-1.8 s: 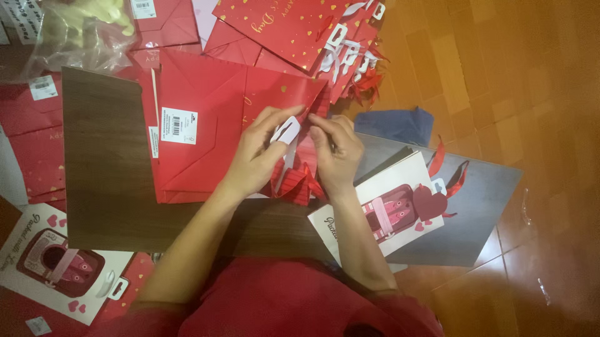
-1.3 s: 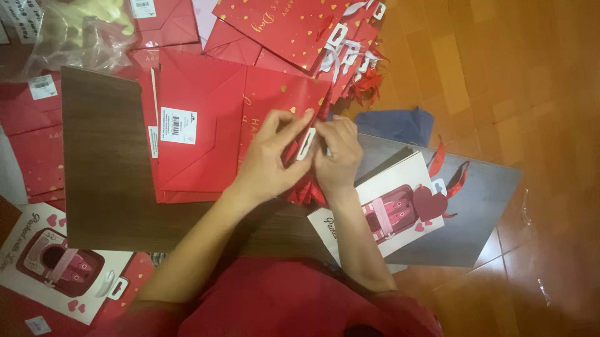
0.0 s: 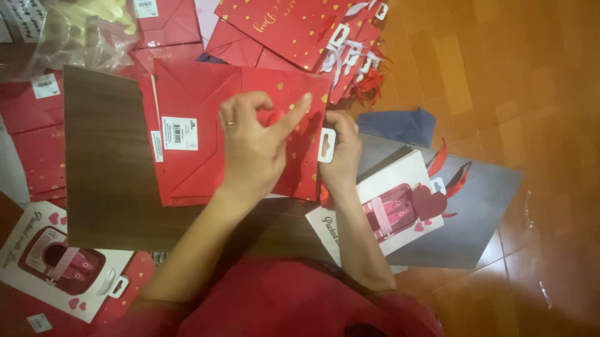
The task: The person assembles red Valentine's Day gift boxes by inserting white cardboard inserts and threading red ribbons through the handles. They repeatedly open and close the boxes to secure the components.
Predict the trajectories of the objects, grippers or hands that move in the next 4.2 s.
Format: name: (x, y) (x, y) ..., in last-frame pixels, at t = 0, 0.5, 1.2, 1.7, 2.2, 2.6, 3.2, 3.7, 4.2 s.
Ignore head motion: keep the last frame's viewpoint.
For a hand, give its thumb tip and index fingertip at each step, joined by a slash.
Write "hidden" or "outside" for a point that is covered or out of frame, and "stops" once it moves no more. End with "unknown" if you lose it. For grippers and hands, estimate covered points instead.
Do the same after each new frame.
left hand: (276, 129)/(304, 99) (288, 138)/(290, 137) (295, 128)/(301, 108) (308, 125)/(308, 117) (285, 111)/(282, 106) (267, 106)/(267, 103) (302, 164)/(302, 157) (310, 156)/(306, 152) (305, 151)/(306, 145)
right hand: (317, 132)/(319, 120) (314, 132)/(324, 119) (313, 133)/(323, 117) (316, 133)/(323, 124) (319, 131)/(324, 120) (321, 128)/(326, 119) (344, 146)/(342, 134) (339, 148)/(329, 137) (335, 152)/(326, 143)

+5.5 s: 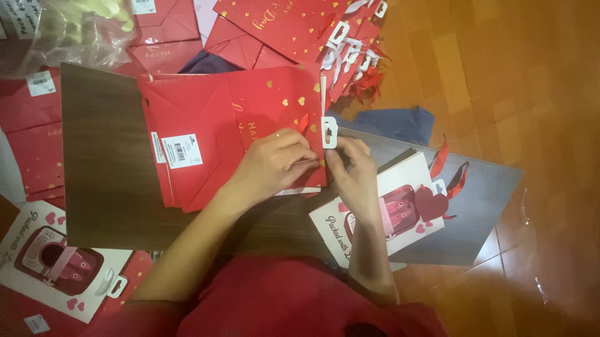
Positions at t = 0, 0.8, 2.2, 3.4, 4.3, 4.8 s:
red gift bag with gold hearts: (236, 136) (263, 129) (333, 171) (384, 206) stops
white and red gift bag with pink suitcase picture: hidden hidden (238, 119) (240, 141) (244, 127) (240, 132)
small white paper tags: hidden (287, 172) (245, 175) hidden hidden hidden
left hand: (315, 165)/(310, 159) (310, 162)/(315, 148) (263, 150)/(264, 145) (310, 125)/(308, 122) (333, 136)/(306, 77) (331, 142)/(317, 78)
right hand: (330, 153)/(327, 142) (325, 160)/(328, 160) (399, 198)/(393, 190) (331, 121)/(330, 98) (349, 97)/(338, 73) (352, 121)/(349, 101)

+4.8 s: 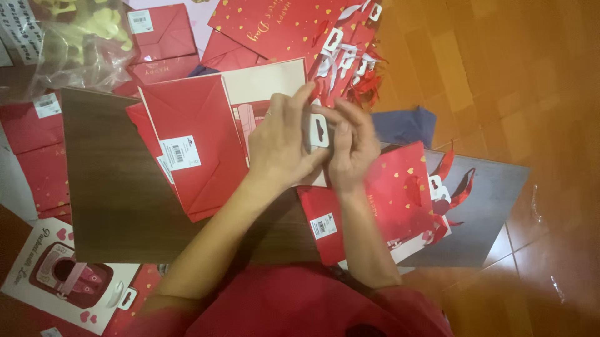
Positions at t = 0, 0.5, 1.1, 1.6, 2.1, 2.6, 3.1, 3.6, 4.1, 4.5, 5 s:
red ribbon: hidden (320, 142) (319, 144) (355, 142) (367, 191) (377, 144) (373, 99) hidden hidden hidden hidden
left hand: (327, 144)/(308, 82) (298, 128)/(295, 87) (297, 119)/(296, 91) (296, 119)/(296, 91) (282, 113)/(288, 89) (288, 114)/(287, 91) (294, 116)/(300, 95) (298, 122)/(305, 94) (299, 122)/(307, 95) (302, 124)/(311, 97) (305, 120)/(314, 93)
right hand: (344, 122)/(341, 103) (347, 111)/(346, 96) (335, 146)/(332, 139) (402, 150)/(401, 136) (441, 220)/(432, 231) (402, 182)/(395, 161) (399, 127)/(396, 121) (309, 148)/(307, 137) (304, 155)/(306, 149) (303, 158)/(307, 155) (306, 154)/(299, 147)

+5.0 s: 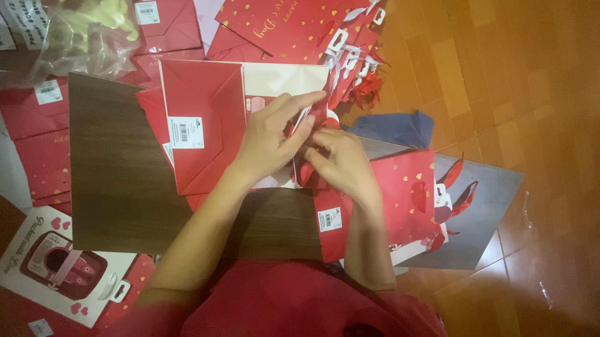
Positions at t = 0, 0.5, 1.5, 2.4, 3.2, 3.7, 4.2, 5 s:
small white paper tags: hidden hidden hidden hidden (247, 153) (260, 174) hidden hidden
left hand: (312, 117)/(323, 90) (297, 168)/(289, 153) (303, 150)/(294, 148) (307, 148)/(303, 146) (246, 99)/(253, 121) (305, 127)/(299, 125) (301, 112)/(301, 113) (299, 112)/(296, 114)
right hand: (310, 152)/(303, 144) (308, 150)/(309, 149) (317, 138)/(315, 128) (318, 138)/(326, 125) (319, 136)/(327, 122) (313, 122)/(320, 105) (311, 123)/(315, 104) (310, 129)/(314, 105)

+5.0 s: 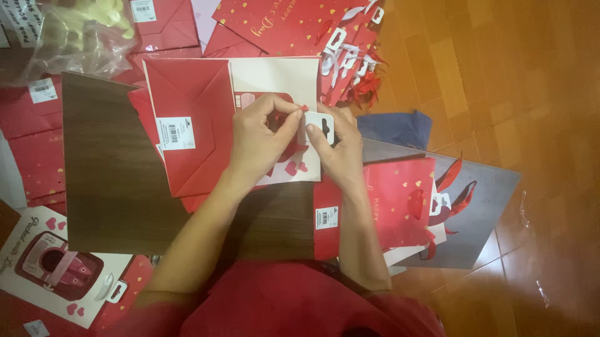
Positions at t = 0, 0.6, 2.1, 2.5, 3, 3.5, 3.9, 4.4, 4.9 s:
white and red gift bag with pink suitcase picture: (235, 124) (236, 122) (247, 125) (244, 125) (245, 129) (362, 188) (358, 203) stops
red gift bag with gold hearts: (141, 108) (141, 108) (141, 108) (141, 108) (141, 108) (141, 108) (141, 108) (230, 133) (234, 129)
small white paper tags: hidden hidden hidden hidden (258, 148) (204, 172) hidden hidden hidden
left hand: (298, 112)/(295, 114) (301, 115)/(299, 114) (292, 114)/(303, 110) (295, 119)/(304, 113) (291, 118)/(300, 112) (216, 128)/(232, 124) (284, 109)/(293, 105) (309, 127)/(311, 116) (328, 133)/(319, 90)
right hand: (309, 129)/(313, 105) (346, 122)/(318, 118) (365, 111)/(365, 112) (374, 109)/(371, 104) (318, 123)/(334, 109) (448, 164)/(452, 152) (390, 135)/(390, 121) (329, 110)/(323, 97) (339, 111)/(330, 102)

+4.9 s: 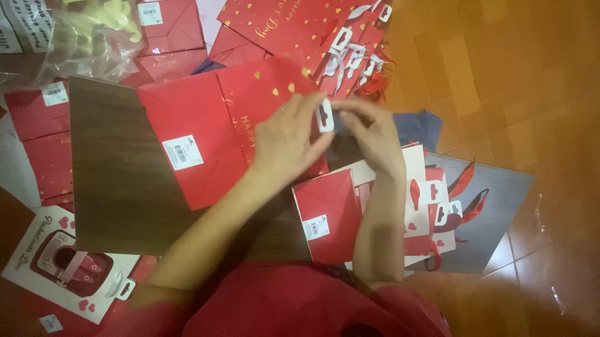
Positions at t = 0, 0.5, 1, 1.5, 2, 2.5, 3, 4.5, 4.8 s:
red gift bag with gold hearts: (234, 133) (237, 125) (244, 124) (246, 124) (245, 123) (238, 129) (235, 127) (238, 127) (240, 127)
left hand: (331, 135)/(321, 92) (330, 135)/(321, 84) (336, 146)/(333, 94) (298, 127)/(306, 88) (309, 124)/(312, 87) (313, 162)/(306, 131) (309, 143)/(295, 135) (276, 94)/(272, 92) (291, 106)/(293, 99)
right hand: (343, 112)/(333, 104) (352, 104)/(334, 97) (348, 106)/(357, 79) (325, 125)/(323, 110) (319, 136)/(315, 130) (323, 145)/(317, 128) (319, 126)/(321, 124) (318, 134)/(317, 97) (319, 128)/(315, 101)

